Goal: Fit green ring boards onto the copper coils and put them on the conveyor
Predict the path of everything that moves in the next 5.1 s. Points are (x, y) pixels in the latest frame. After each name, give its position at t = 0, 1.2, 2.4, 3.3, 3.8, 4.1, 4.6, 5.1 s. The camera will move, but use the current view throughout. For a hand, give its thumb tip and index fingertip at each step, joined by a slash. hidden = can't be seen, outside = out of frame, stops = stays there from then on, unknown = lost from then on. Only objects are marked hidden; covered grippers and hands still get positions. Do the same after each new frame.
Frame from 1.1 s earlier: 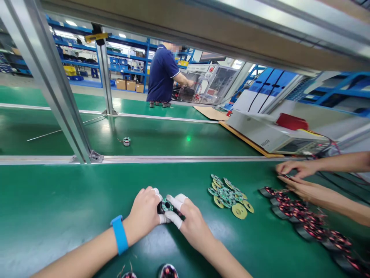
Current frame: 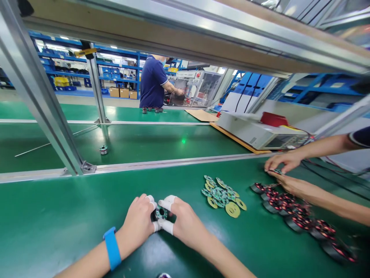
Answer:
left hand: (159, 219)/(155, 215) (161, 221)/(159, 218) (162, 220)/(159, 219) (158, 219)/(161, 228) (160, 220)/(160, 230) (160, 220)/(159, 232) (159, 218)/(161, 229) (162, 227)/(164, 231)
right hand: (160, 220)/(159, 214) (161, 222)/(160, 216) (164, 220)/(160, 210) (164, 222)/(162, 206) (169, 205)/(166, 203) (166, 206)/(166, 212) (168, 206)/(165, 206) (166, 221)/(161, 208)

